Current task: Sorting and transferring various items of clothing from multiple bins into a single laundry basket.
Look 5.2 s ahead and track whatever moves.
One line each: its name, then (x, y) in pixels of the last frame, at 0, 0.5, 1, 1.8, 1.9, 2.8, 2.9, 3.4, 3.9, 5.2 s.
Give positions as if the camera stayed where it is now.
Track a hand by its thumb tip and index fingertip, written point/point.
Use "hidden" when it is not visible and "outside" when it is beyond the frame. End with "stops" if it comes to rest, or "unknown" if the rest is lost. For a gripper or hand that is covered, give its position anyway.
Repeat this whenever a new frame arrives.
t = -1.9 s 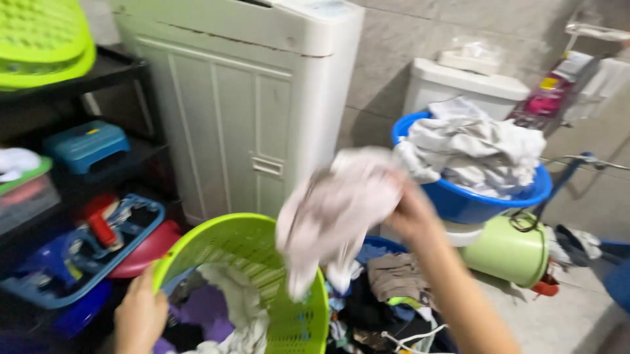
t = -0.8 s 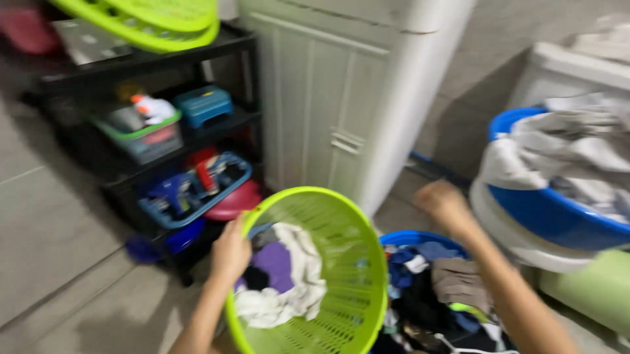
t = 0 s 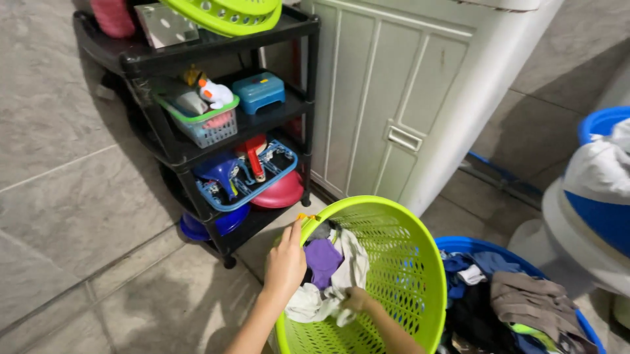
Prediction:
lime green laundry basket: (362, 283) (355, 280) (353, 257) (357, 255) (357, 256) (357, 271) (354, 267) (357, 277) (354, 280) (357, 270)
off-white garment: (349, 270) (398, 279) (536, 178) outside outside outside outside stops
purple garment: (322, 261) (322, 261) (322, 261) (322, 261) (322, 261) (316, 257) (312, 261) (387, 246) (507, 301) (507, 295)
left hand: (295, 247)/(299, 220) (291, 237)/(292, 210) (286, 236)/(285, 207) (289, 238)/(284, 209) (289, 237)/(286, 209) (287, 245)/(285, 218) stops
right hand: (344, 303)/(344, 299) (440, 236)/(430, 238) (598, 180)/(599, 152) outside outside (308, 285)/(319, 268) (313, 280)/(317, 271) (423, 221)/(417, 222) (568, 309)/(571, 319) (339, 262)/(339, 260)

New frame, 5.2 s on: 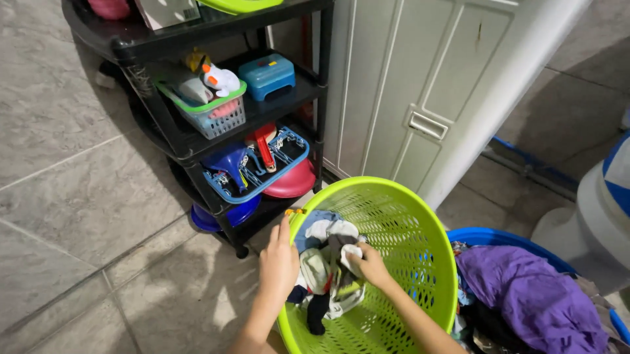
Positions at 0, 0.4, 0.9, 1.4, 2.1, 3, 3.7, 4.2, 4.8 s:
lime green laundry basket: (367, 270) (366, 272) (367, 272) (366, 272) (364, 272) (339, 269) (371, 284) (381, 281) (378, 282)
bunch of small gray and olive clothes: (337, 267) (332, 281) (337, 281) (345, 278) (352, 282) (504, 277) outside stops
left hand: (291, 245)/(286, 217) (290, 246)/(285, 218) (290, 246)/(285, 217) (289, 245)/(284, 216) (288, 245)/(285, 215) (269, 239)/(262, 212) (295, 238)/(293, 211) (310, 253)/(311, 220) (309, 259)/(309, 226)
right hand: (348, 258)/(348, 255) (322, 286)/(321, 284) (346, 281)/(335, 258) (358, 269)/(366, 241) (366, 262)/(357, 258) (524, 315)/(528, 299) (481, 330)/(477, 332) (337, 293)/(358, 260) (365, 262)/(365, 269)

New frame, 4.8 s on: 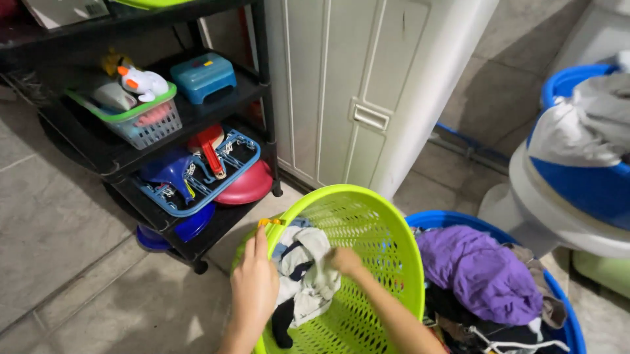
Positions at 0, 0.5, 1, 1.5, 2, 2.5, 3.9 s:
lime green laundry basket: (337, 275) (328, 276) (314, 251) (316, 238) (325, 276) (325, 280) (327, 284)
white undershirt: (315, 265) (423, 270) (578, 129) outside outside stops
navy and white striped garment: hidden (318, 275) (318, 275) (318, 275) (318, 275) (309, 260) (471, 263)
cream white cloth: hidden (306, 314) (306, 314) (306, 314) (306, 314) (306, 314) (307, 289)
left hand: (265, 263)/(262, 228) (252, 244)/(246, 216) (242, 242)/(231, 212) (244, 240)/(233, 208) (249, 247)/(244, 217) (244, 254)/(237, 225) (247, 257)/(243, 224)
right hand: (328, 257)/(329, 264) (466, 173)/(448, 167) outside outside (434, 220)/(431, 215) (326, 251)/(329, 253) (328, 296)/(315, 274)

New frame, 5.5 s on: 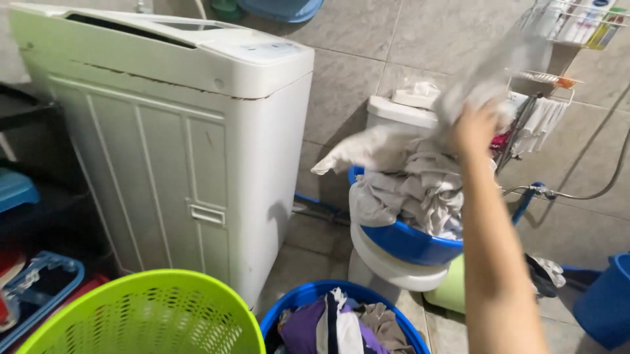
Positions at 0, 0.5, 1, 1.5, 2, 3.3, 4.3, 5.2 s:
lime green laundry basket: hidden hidden (163, 348) outside outside outside outside outside
cream white cloth: (423, 133) (410, 182) (421, 196) stops
right hand: (451, 117)/(469, 110) (408, 187)/(416, 178) (426, 174)/(424, 164) outside outside outside (266, 292)/(256, 290) outside

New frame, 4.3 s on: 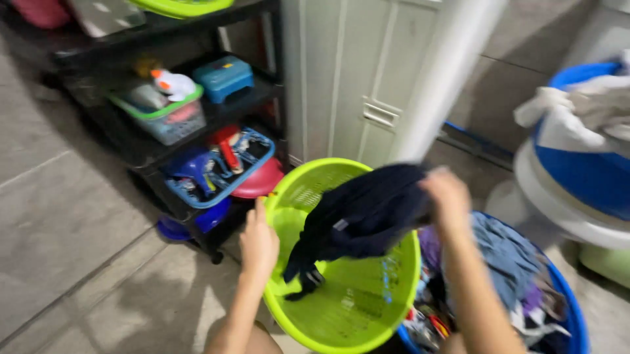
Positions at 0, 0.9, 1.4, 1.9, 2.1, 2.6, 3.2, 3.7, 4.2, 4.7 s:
lime green laundry basket: (341, 256) (332, 243) (336, 250) (335, 249) (337, 246) (346, 264) (352, 244) (340, 251) (336, 244) (325, 235)
navy and gray clothes bunch: (364, 216) (501, 303) (520, 347) (495, 339) (499, 335) (504, 318) stops
black sock: (306, 284) (306, 284) (306, 284) (306, 284) (306, 284) (306, 284) (306, 283) (455, 226) (485, 247) (485, 247)
left hand: (267, 228)/(260, 200) (270, 219)/(264, 190) (278, 209)/(277, 183) (275, 204)/(275, 178) (277, 205)/(277, 178) (289, 214)/(291, 183) (283, 223)/(285, 190) (271, 216)/(266, 191) (264, 215)/(258, 192) (251, 229)/(241, 212)
right hand: (429, 187)/(419, 183) (497, 306)/(501, 298) outside (479, 328)/(531, 299) (458, 304)/(493, 272) (374, 271)/(382, 271) (317, 289)/(318, 286) (486, 247)/(479, 236) (475, 276)/(493, 260) (426, 234)/(433, 223)

